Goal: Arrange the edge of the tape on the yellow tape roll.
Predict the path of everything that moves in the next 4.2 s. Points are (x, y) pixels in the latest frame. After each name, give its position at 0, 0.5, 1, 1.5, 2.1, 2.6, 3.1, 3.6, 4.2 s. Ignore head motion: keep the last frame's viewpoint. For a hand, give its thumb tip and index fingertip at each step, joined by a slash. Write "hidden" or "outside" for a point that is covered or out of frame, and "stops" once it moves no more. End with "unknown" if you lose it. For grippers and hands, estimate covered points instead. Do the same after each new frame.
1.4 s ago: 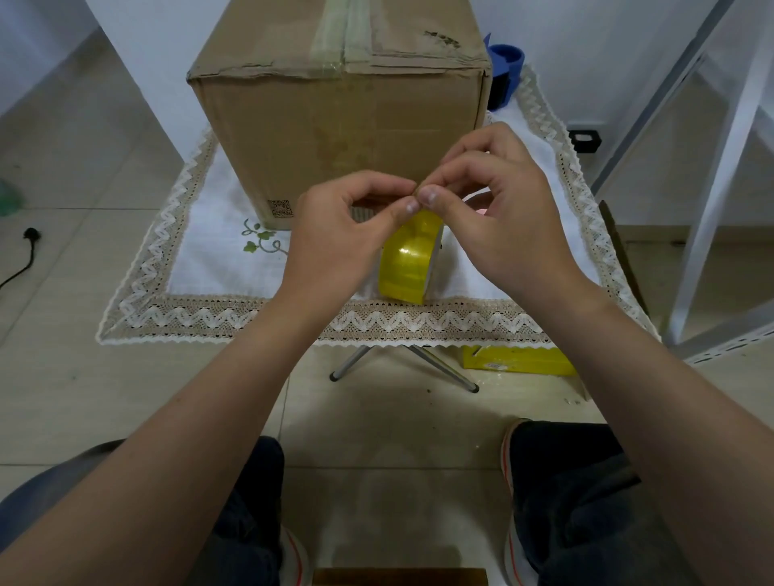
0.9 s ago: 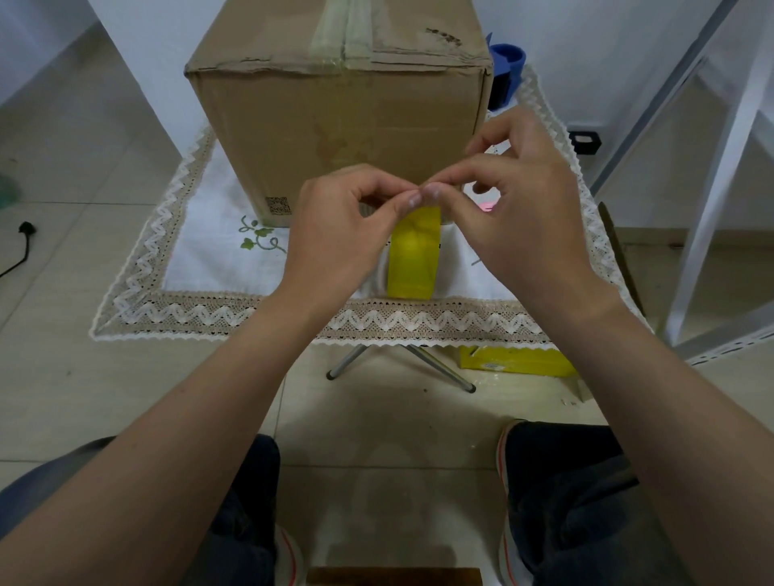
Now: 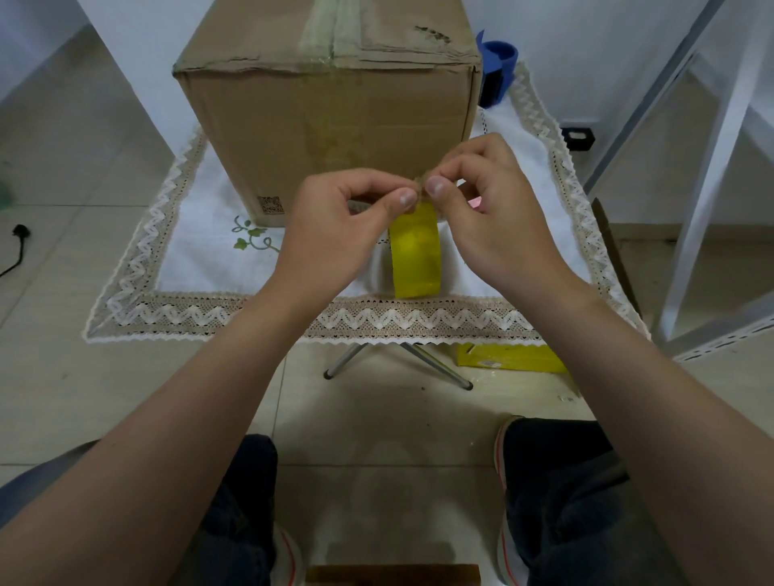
left hand: (405, 193)/(413, 184) (407, 188)/(416, 180) (406, 191)/(405, 176) (406, 194)/(404, 184) (398, 189)/(405, 182) (397, 188)/(406, 185) (399, 200)/(414, 179) (384, 181)/(410, 186) (404, 189)/(408, 177)
right hand: (431, 181)/(427, 193) (430, 188)/(435, 182) (406, 199)/(411, 188) (409, 201)/(409, 191) (410, 202)/(407, 200) (412, 203)/(413, 180) (409, 201)/(404, 201) (413, 197)/(414, 205) (415, 195)/(415, 203)

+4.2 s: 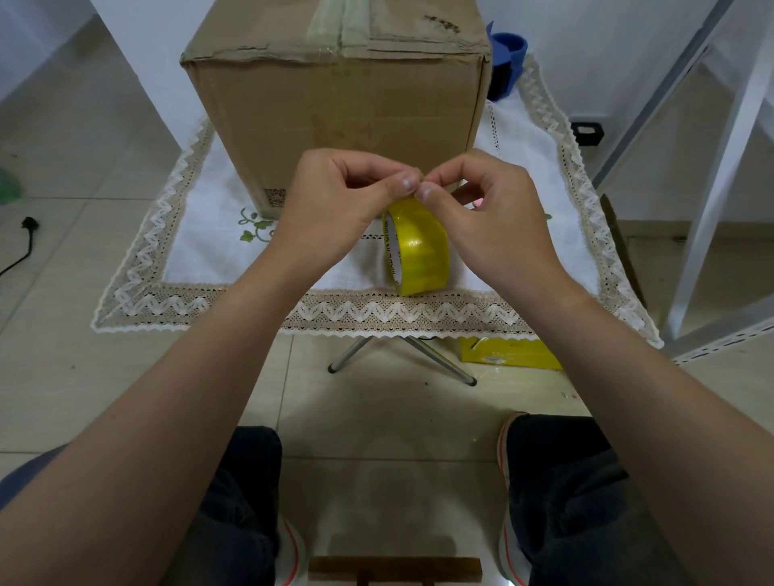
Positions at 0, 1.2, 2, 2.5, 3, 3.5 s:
yellow tape roll: (417, 246) (446, 235) (532, 158) (563, 181) (563, 188) (575, 184)
left hand: (411, 181)/(415, 169) (430, 222)/(425, 239) (484, 200)/(494, 179) (451, 204)/(467, 203) (441, 227)/(459, 227) (398, 195)/(422, 192)
right hand: (422, 188)/(422, 196) (447, 172)/(458, 182) (521, 157)/(516, 174) (547, 190)/(564, 205) (544, 196)/(555, 212) (517, 204)/(500, 185)

